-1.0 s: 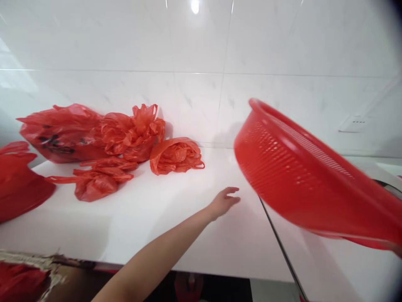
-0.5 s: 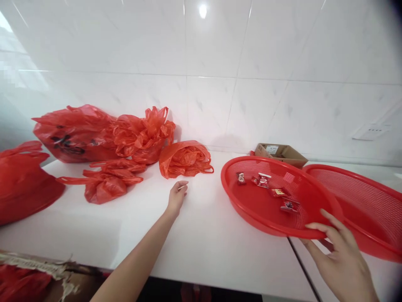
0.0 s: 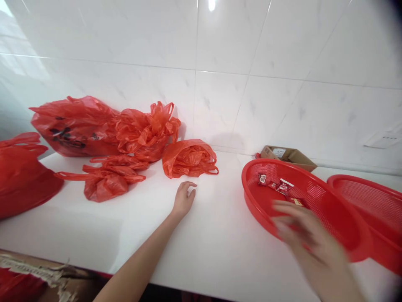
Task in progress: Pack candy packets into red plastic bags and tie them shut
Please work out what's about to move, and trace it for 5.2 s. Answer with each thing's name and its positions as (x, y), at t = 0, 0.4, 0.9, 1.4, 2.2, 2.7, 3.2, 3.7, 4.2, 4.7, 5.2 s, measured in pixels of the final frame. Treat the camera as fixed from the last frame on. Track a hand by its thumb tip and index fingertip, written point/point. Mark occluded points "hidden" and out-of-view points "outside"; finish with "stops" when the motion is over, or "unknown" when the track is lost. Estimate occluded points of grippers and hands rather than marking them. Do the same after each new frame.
small red plastic bag: hidden (192, 161) (196, 163) (209, 210) (216, 222) (208, 244) (218, 243) (204, 210) (203, 235) (221, 245) (228, 247)
left hand: (194, 190)/(197, 187) (193, 197)/(198, 192) (203, 191)/(205, 182) unknown
right hand: (278, 226)/(276, 209) (194, 163)/(193, 158) (212, 167)/(208, 159) (231, 192)/(230, 187) (272, 234)/(275, 230) (218, 221)/(218, 227) (222, 215)/(218, 215) (249, 242)/(241, 229) (225, 255)/(208, 226) (272, 202)/(258, 195) (260, 186)/(259, 182)

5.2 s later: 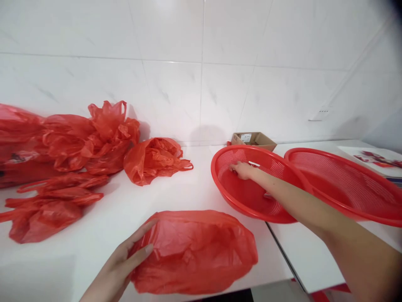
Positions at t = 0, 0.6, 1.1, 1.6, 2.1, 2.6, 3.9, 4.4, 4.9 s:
small red plastic bag: (195, 252) (200, 238) (194, 247) (200, 247) (200, 247) (200, 249) (196, 250) (193, 250) (188, 251)
pair of dark red candy packets: (234, 169) (204, 217) (199, 256) stops
bunch of red and gold candy packets: (257, 177) (257, 177) (257, 177) (257, 177) (254, 173) (205, 241) (191, 249) stops
red candy packet: (269, 195) (269, 195) (269, 195) (269, 195) (269, 195) (269, 195) (237, 212) (208, 222) (208, 224)
left hand: (154, 238)/(159, 218) (169, 232)/(167, 209) (170, 257)/(172, 226) (165, 272)/(165, 237) (153, 273)/(150, 242) (154, 254)/(150, 251) (149, 268)/(139, 249) (150, 275)/(146, 276) (144, 273)/(144, 249)
right hand: (231, 175)/(230, 171) (204, 219)/(195, 213) (213, 222)/(202, 217) (255, 169)/(257, 166) (250, 177)/(245, 173) (205, 240)/(194, 228) (245, 220)/(223, 198) (208, 249)/(204, 240) (213, 231)/(223, 242)

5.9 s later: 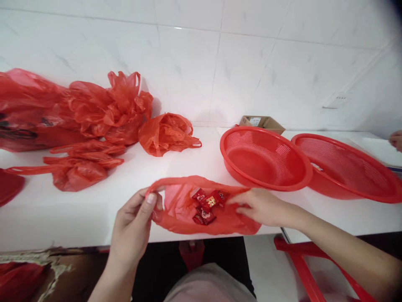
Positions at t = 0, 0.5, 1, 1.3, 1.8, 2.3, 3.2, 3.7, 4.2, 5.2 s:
small red plastic bag: (202, 206) (197, 186) (202, 192) (186, 190) (173, 186) (187, 181) (172, 187) (177, 184) (178, 182) (175, 184)
left hand: (154, 193)/(161, 190) (141, 147)/(138, 127) (142, 125)/(152, 136) (210, 162)/(208, 153) (184, 136)/(186, 154) (169, 162)/(182, 159) (145, 174)/(148, 181) (160, 172)/(162, 173) (165, 176)/(162, 173) (146, 171)/(147, 169)
right hand: (242, 205)/(231, 203) (269, 136)/(263, 123) (259, 127)/(259, 108) (191, 130)/(180, 113) (196, 152)/(193, 144) (186, 153)/(178, 153) (196, 157)/(197, 164) (190, 161)/(191, 165) (192, 162)/(194, 166) (199, 156)/(199, 165)

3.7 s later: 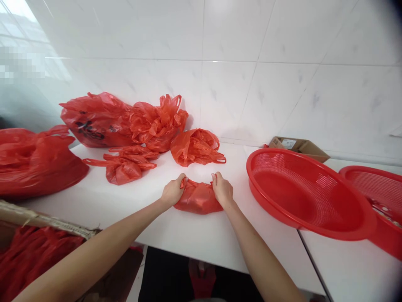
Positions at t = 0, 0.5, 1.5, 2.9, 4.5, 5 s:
red plastic colander basket: (376, 204) (376, 204) (376, 204) (376, 204) (376, 204) (343, 190)
left hand: (185, 181)/(186, 182) (188, 185)/(186, 181) (173, 177)/(174, 176) unknown
right hand: (214, 175)/(214, 179) (215, 176)/(217, 180) (224, 171)/(222, 180) (225, 175)/(225, 182) unknown

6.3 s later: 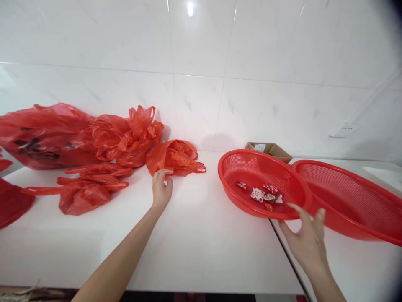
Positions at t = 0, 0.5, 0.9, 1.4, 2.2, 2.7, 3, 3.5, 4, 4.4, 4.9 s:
small red plastic bag: hidden (181, 163) (177, 169) (192, 205) (176, 211) (176, 225) (183, 232) (189, 231) (191, 243) (204, 248) (211, 241)
left hand: (170, 178)/(172, 174) (168, 167)/(174, 161) (168, 173)/(178, 162) (171, 168)/(173, 163) (177, 202)/(185, 215) (125, 232)/(109, 218) (176, 231)/(179, 220) (164, 234)/(172, 208) (157, 236)/(170, 213) (169, 239)/(187, 216) (179, 230)/(194, 212)
right hand: (282, 218)/(289, 206) (185, 178)/(183, 171) (181, 184)/(178, 183) (227, 204)/(229, 202) (192, 231)/(186, 229) (219, 225)/(214, 204) (215, 238)/(204, 207) (207, 234)/(195, 226) (227, 248)/(213, 229) (267, 203)/(262, 182) (265, 192)/(262, 190)

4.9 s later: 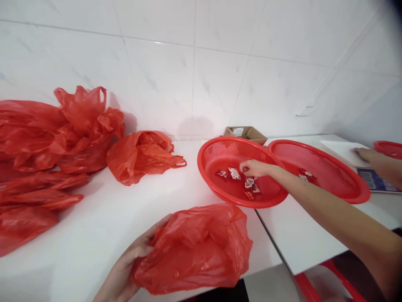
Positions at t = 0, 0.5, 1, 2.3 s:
small red plastic bag: (195, 248) (194, 246) (191, 237) (182, 235)
pair of red and white candy packets: (248, 176) (245, 178) (206, 193) (188, 223)
left hand: (154, 246)/(172, 217) (155, 244)/(170, 217) (160, 239)/(163, 213) (143, 250)/(124, 226)
right hand: (245, 176)/(243, 175) (247, 180)/(243, 174) (211, 188)/(212, 180) (251, 203)/(250, 195)

